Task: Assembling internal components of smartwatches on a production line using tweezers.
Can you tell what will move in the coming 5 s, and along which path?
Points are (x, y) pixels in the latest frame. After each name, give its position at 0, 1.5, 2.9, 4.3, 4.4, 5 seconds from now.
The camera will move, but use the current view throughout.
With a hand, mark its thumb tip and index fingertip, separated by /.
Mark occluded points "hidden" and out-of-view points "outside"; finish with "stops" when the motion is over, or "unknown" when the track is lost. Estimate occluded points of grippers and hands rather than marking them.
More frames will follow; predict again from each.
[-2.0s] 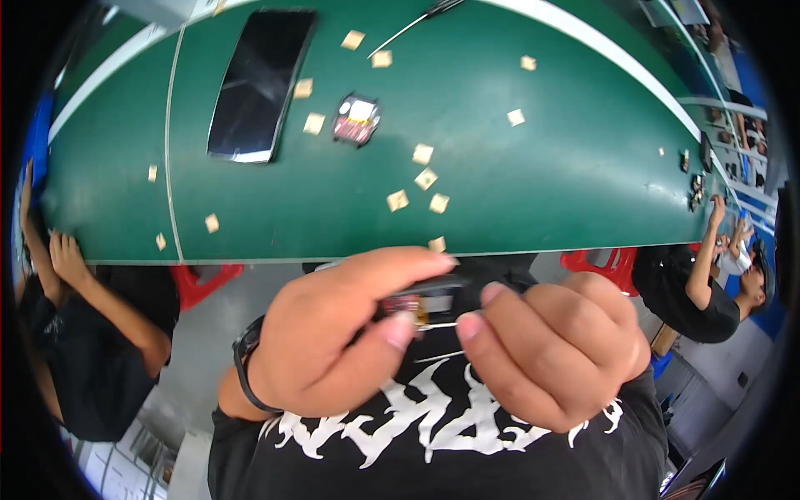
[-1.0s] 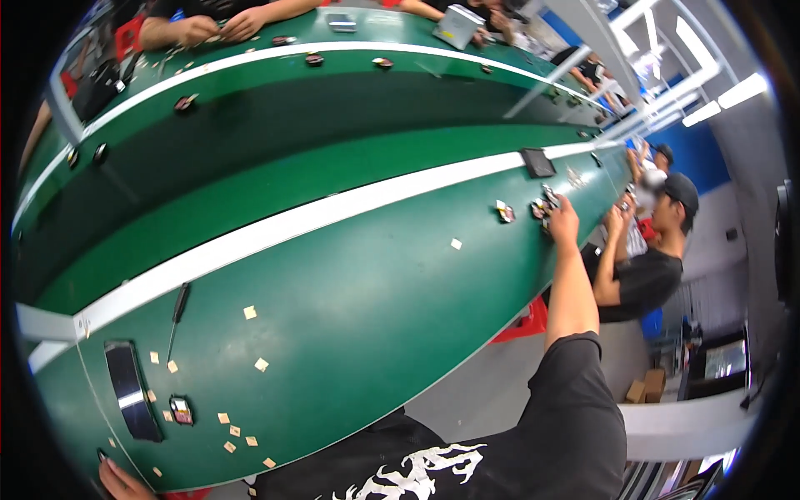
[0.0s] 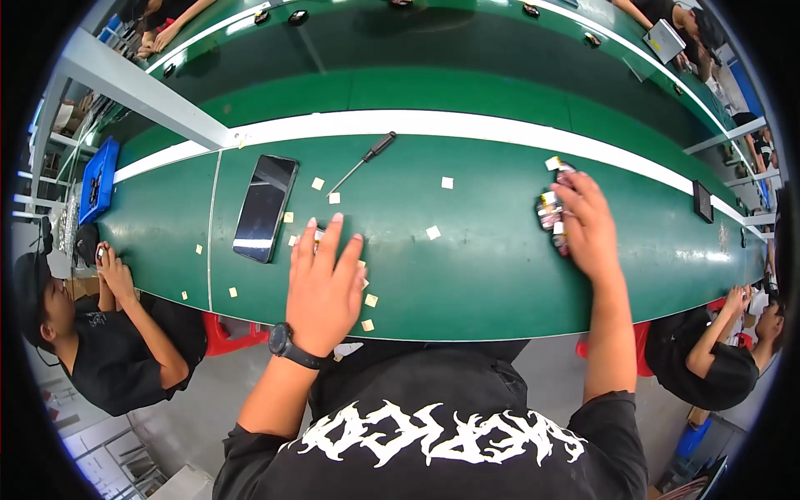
metal tweezers: hidden (503, 290) (386, 303) (369, 317) (368, 319) (407, 337)
open smartwatch case: (320, 237) (320, 156) stops
open smartwatch case: (564, 244) (491, 273) (365, 306) (349, 315) stops
open smartwatch case: (559, 235) (448, 280) stops
open smartwatch case: (548, 212) (438, 243) stops
open smartwatch case: (565, 175) (460, 195) stops
left hand: (357, 274)/(356, 241) (415, 324)/(421, 302) (370, 311)/(358, 304) (362, 341)/(362, 340) (360, 344)/(361, 347) (347, 327)/(344, 261)
right hand: (573, 213)/(560, 189) (490, 295)/(507, 263) (402, 319)/(406, 312) (392, 334)/(387, 323) (391, 336)/(386, 325) (373, 338)/(382, 321)

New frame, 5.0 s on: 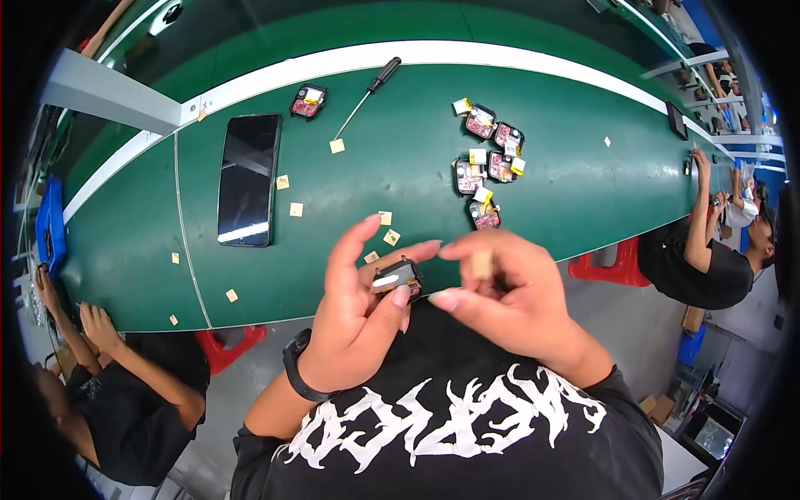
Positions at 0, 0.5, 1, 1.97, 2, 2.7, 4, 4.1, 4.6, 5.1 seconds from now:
metal tweezers: (485, 282) (458, 272) (464, 288) (477, 328) (473, 326) (477, 300) (442, 266) (442, 270) (457, 293) hidden
open smartwatch case: (398, 280) (413, 282) (405, 285) (396, 281) (397, 282) (396, 291) (376, 297) (378, 300) (372, 316) (176, 274)
tan adhesive backing square: (481, 265) (462, 287) (445, 306) (470, 347) (463, 343) (469, 321) (430, 236) (431, 242) (449, 266) hidden
left hand: (398, 293)/(375, 215) (413, 294)/(421, 259) (404, 291)/(417, 256) (412, 287)/(420, 248) (411, 286)/(420, 248) (412, 293)/(420, 247) (403, 300)/(403, 259) (398, 302)/(406, 261) (375, 330)/(400, 275) (172, 281)/(167, 266)
right hand: (444, 296)/(450, 272) (438, 285)/(435, 264) (445, 295)/(437, 277) (458, 300)/(445, 290) (465, 292)/(448, 279) (435, 296)/(438, 285) (416, 291)/(416, 274) (417, 296)/(416, 277) (420, 320)/(421, 298) (488, 244)/(524, 213)

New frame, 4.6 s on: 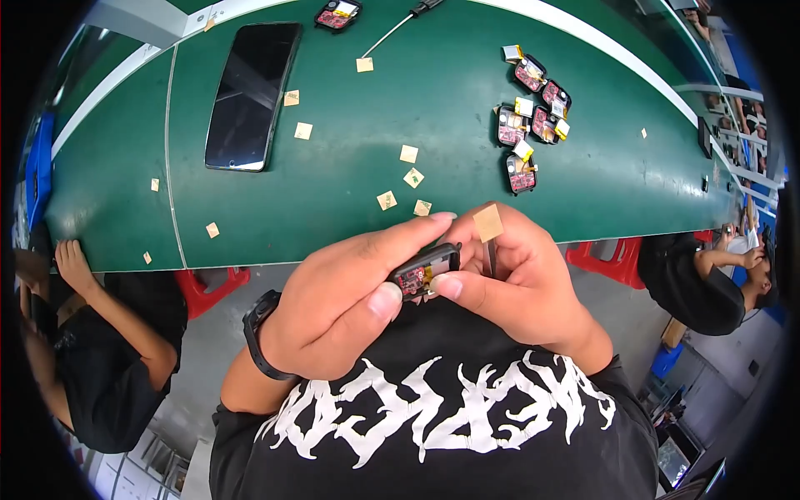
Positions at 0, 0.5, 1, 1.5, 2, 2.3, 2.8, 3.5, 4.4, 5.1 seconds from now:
metal tweezers: (491, 256) hidden hidden hidden (473, 214) (475, 213) (465, 220) (481, 226) (459, 224) (464, 229)
open smartwatch case: (424, 271) (155, 203) (102, 202) (102, 202) hidden hidden hidden hidden hidden hidden
open smartwatch case: (520, 172) (520, 172) (488, 194) (437, 208) (451, 212) (453, 212) (436, 217) (438, 211) (413, 203) (412, 203)
left hand: (389, 288)/(430, 222) (150, 212)/(147, 195) (275, 205)/(259, 142) (427, 217)/(429, 171) (439, 234)/(459, 230) (439, 243)/(458, 239) (425, 229)/(413, 177) (426, 224)/(435, 190) (392, 213)/(413, 162) (398, 211)/(419, 179)
right hand: (442, 282)/(447, 256) (517, 208)/(561, 183) (465, 222)/(510, 190) (487, 204)/(509, 232) (490, 230)/(505, 226) (491, 230)/(504, 227) (465, 233)/(481, 228) (463, 227)/(468, 219) (428, 224)/(426, 211) (434, 227)/(436, 214)

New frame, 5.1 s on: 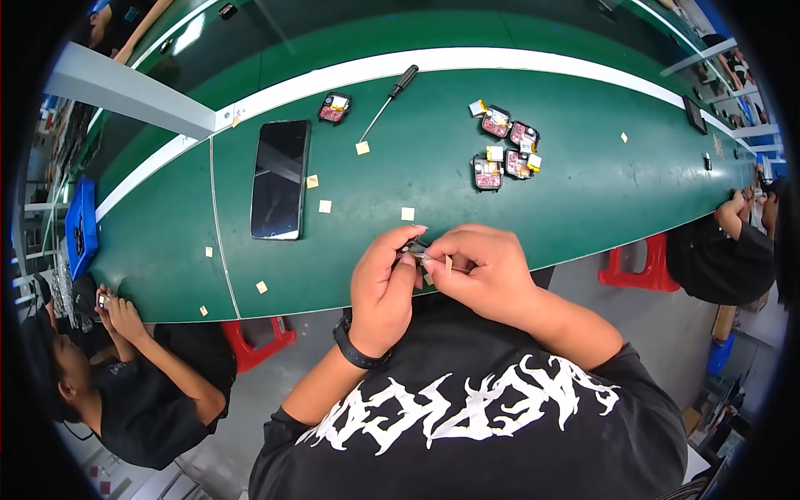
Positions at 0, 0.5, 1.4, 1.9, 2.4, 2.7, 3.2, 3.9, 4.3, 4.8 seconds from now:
metal tweezers: (460, 266) (458, 258) (478, 219) (487, 200) (480, 214) (463, 280) (464, 269) (387, 336) (387, 348) (385, 352)
open smartwatch case: (414, 251) (413, 250) (393, 258) (340, 263) (322, 279) (306, 309) (303, 304) (317, 314) (311, 321) (317, 330)
left hand: (407, 259)/(419, 232) (405, 264)/(415, 223) (407, 252)/(411, 228) (359, 268)/(356, 226) (335, 285)/(337, 236) (343, 324)/(343, 244) (342, 324)/(346, 249) (344, 340)/(367, 271) (341, 345)/(366, 280) (346, 348)/(374, 291)
right hand: (435, 268)/(436, 258) (423, 265)/(426, 263) (486, 199)/(489, 196) (485, 205)/(476, 174) (475, 219)/(467, 191) (431, 299)/(467, 274) (446, 281)/(456, 258) (432, 327)/(401, 312) (428, 338)/(401, 325) (428, 340)/(405, 335)

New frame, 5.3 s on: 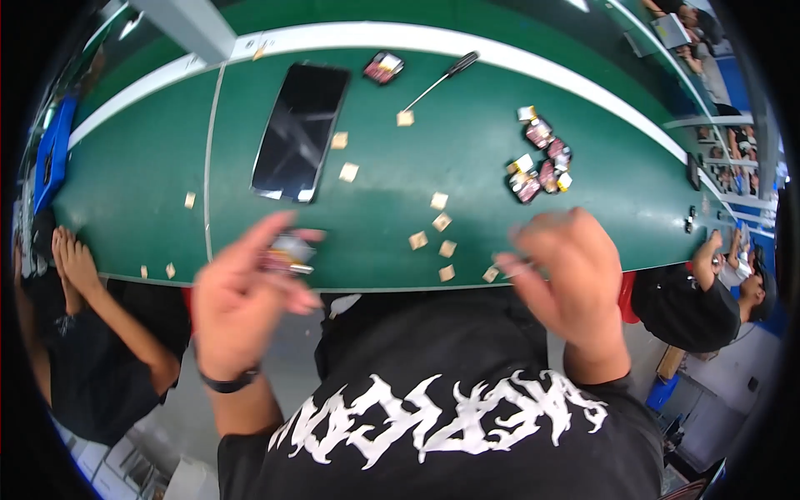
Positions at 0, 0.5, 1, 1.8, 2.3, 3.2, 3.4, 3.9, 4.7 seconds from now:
metal tweezers: (522, 265) hidden hidden (459, 258) (453, 265) (495, 290) (484, 290) (485, 272) (505, 267)
open smartwatch case: (288, 254) (129, 218) (129, 218) hidden hidden hidden hidden hidden hidden
open smartwatch case: (522, 184) (522, 187) (440, 233) (438, 265) (439, 267) (439, 271) (443, 273) (436, 271) (424, 277)
tan adhesive backing square: hidden hidden hidden hidden hidden (478, 293) (461, 299) (470, 263) (489, 260)
left hand: (272, 283)/(280, 217) (123, 230)/(103, 223) (436, 234)/(444, 197) (442, 275)/(449, 250) (436, 280)/(448, 255) (435, 283)/(454, 268) (434, 290)/(454, 272) (424, 292)/(448, 276) (424, 294)/(439, 266)
right hand: (511, 266)/(517, 240) (513, 205)/(533, 178) (466, 263)/(486, 209) (486, 270)/(483, 255) (475, 275)/(474, 261) (461, 286)/(459, 274) (461, 286)/(456, 274) (444, 283)/(452, 279) (476, 269)/(478, 250)

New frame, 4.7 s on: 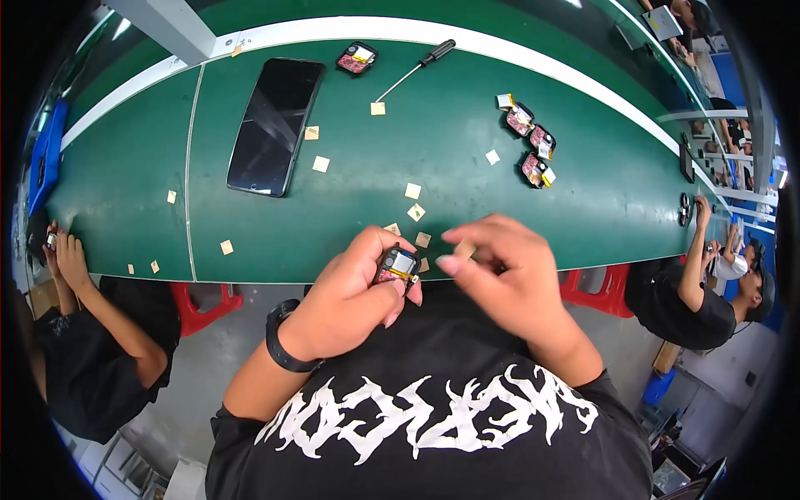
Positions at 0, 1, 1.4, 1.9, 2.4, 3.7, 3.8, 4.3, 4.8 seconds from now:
metal tweezers: (481, 257) (520, 239) (461, 285) (419, 294) (506, 216) (543, 204) (542, 204) (514, 222) (489, 296)
open smartwatch case: (398, 267) (387, 276) (388, 269) (396, 267) (349, 261) (277, 266) (279, 267) (128, 222) (121, 210)
open smartwatch case: (535, 170) (535, 170) (535, 170) (535, 170) (535, 170) (537, 169) (537, 169) (510, 195) (452, 289)
small blue protective film: hidden hidden hidden hidden (420, 151) (327, 85) stops
tan adhesive backing square: (465, 250) (544, 224) (444, 300) (485, 247) (523, 193) hidden hidden hidden (492, 321)
left hand: (397, 286)/(413, 256) (393, 290)/(416, 255) (398, 289)/(411, 245) (406, 300)/(408, 216) (387, 287)/(391, 238) (327, 293)/(347, 235) (329, 294)/(346, 235) (130, 224)/(135, 223) (390, 258)/(417, 221)
right hand: (451, 260)/(454, 240) (460, 253)/(460, 247) (423, 265)/(429, 239) (420, 266)/(426, 261) (459, 215)/(454, 183) (529, 197)/(535, 174) (529, 197)/(535, 174) (510, 209)/(505, 192) (457, 289)/(459, 290)

